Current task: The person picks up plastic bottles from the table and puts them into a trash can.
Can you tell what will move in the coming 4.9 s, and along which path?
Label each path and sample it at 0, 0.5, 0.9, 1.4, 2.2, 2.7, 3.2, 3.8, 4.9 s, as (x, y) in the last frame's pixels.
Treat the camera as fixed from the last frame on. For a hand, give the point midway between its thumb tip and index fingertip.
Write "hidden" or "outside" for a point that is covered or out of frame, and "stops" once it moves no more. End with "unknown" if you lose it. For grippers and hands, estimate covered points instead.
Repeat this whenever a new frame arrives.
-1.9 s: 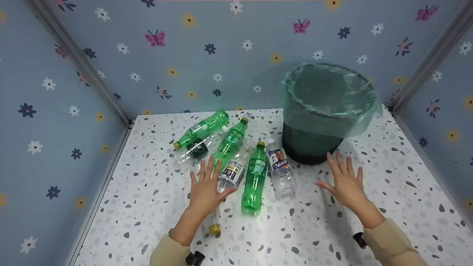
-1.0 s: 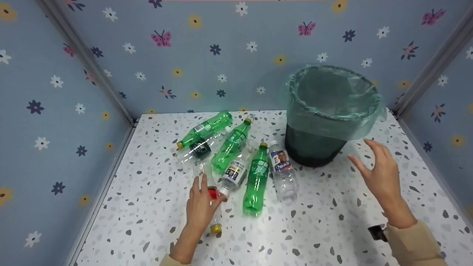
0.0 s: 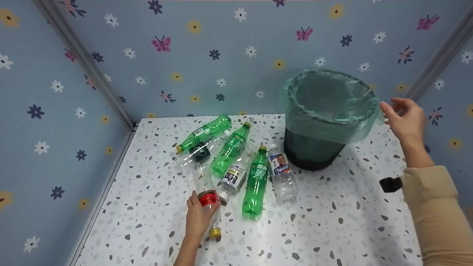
clear bottle with red label and yellow cap: (208, 200) (208, 200) (207, 201) (203, 203) (210, 184) (228, 160) (253, 131) (283, 105) (318, 93)
left hand: (202, 194) (202, 196) (200, 198) (196, 200) (204, 186) (220, 165) (242, 138) (270, 109) (308, 96)
right hand: (381, 99) (373, 99) (369, 101) stops

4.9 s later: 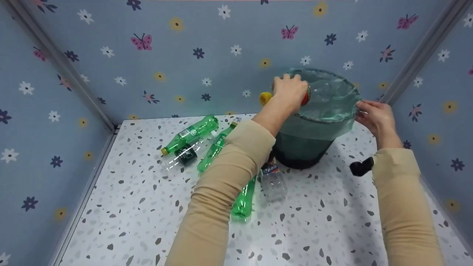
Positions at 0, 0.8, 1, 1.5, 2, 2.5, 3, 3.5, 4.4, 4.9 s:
clear bottle with red label and yellow cap: (305, 94) (333, 116) stops
green Sprite bottle: (245, 194) (245, 194) (245, 194) (245, 194) (245, 194) (245, 194) (245, 182) stops
left hand: (295, 95) (306, 92) (303, 93) (285, 97) (259, 123) (249, 150) (246, 168) (242, 174) (240, 179) (238, 178)

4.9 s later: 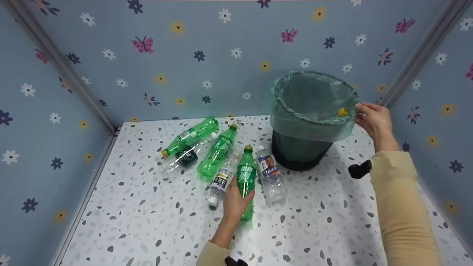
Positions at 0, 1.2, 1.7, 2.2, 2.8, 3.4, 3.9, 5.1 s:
green Sprite bottle: (246, 182) (251, 135) (268, 106) (291, 89) (301, 89) (298, 97) (314, 115) hidden
left hand: (239, 179) (243, 136) (259, 109) (283, 90) (297, 92) (304, 95) (312, 84) (272, 121)

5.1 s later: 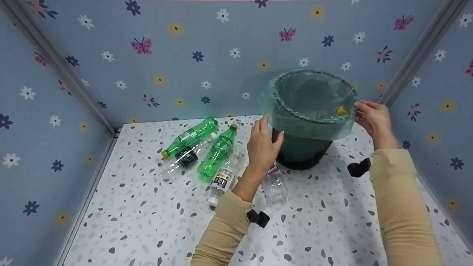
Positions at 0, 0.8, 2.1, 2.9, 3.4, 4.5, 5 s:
clear bottle with a portrait on its blue label: (273, 177) (271, 174) (270, 173) (264, 163) (259, 152) (289, 117) (316, 94)
left hand: (271, 121) (265, 159) (264, 170) (259, 163) (253, 154) (278, 121) (305, 96)

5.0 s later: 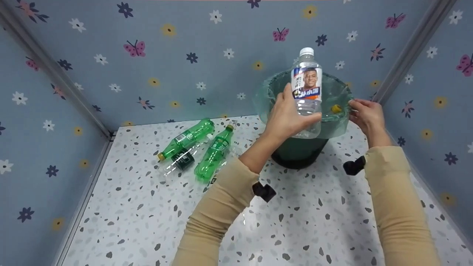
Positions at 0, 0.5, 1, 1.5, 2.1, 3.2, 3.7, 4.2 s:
clear bottle with a portrait on its blue label: (307, 94) (314, 87) (304, 111) stops
left hand: (299, 95) (308, 84) (306, 84) (300, 87) (284, 102) (234, 150) (221, 167) (216, 173)

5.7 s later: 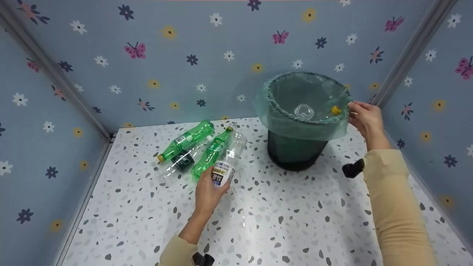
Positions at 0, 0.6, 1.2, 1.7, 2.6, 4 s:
clear bottle with white and black label: (225, 166) (237, 145) (258, 114) (276, 93) (288, 89) (289, 111)
left hand: (216, 170) (227, 149) (244, 121) (259, 100) (279, 82) (233, 111)

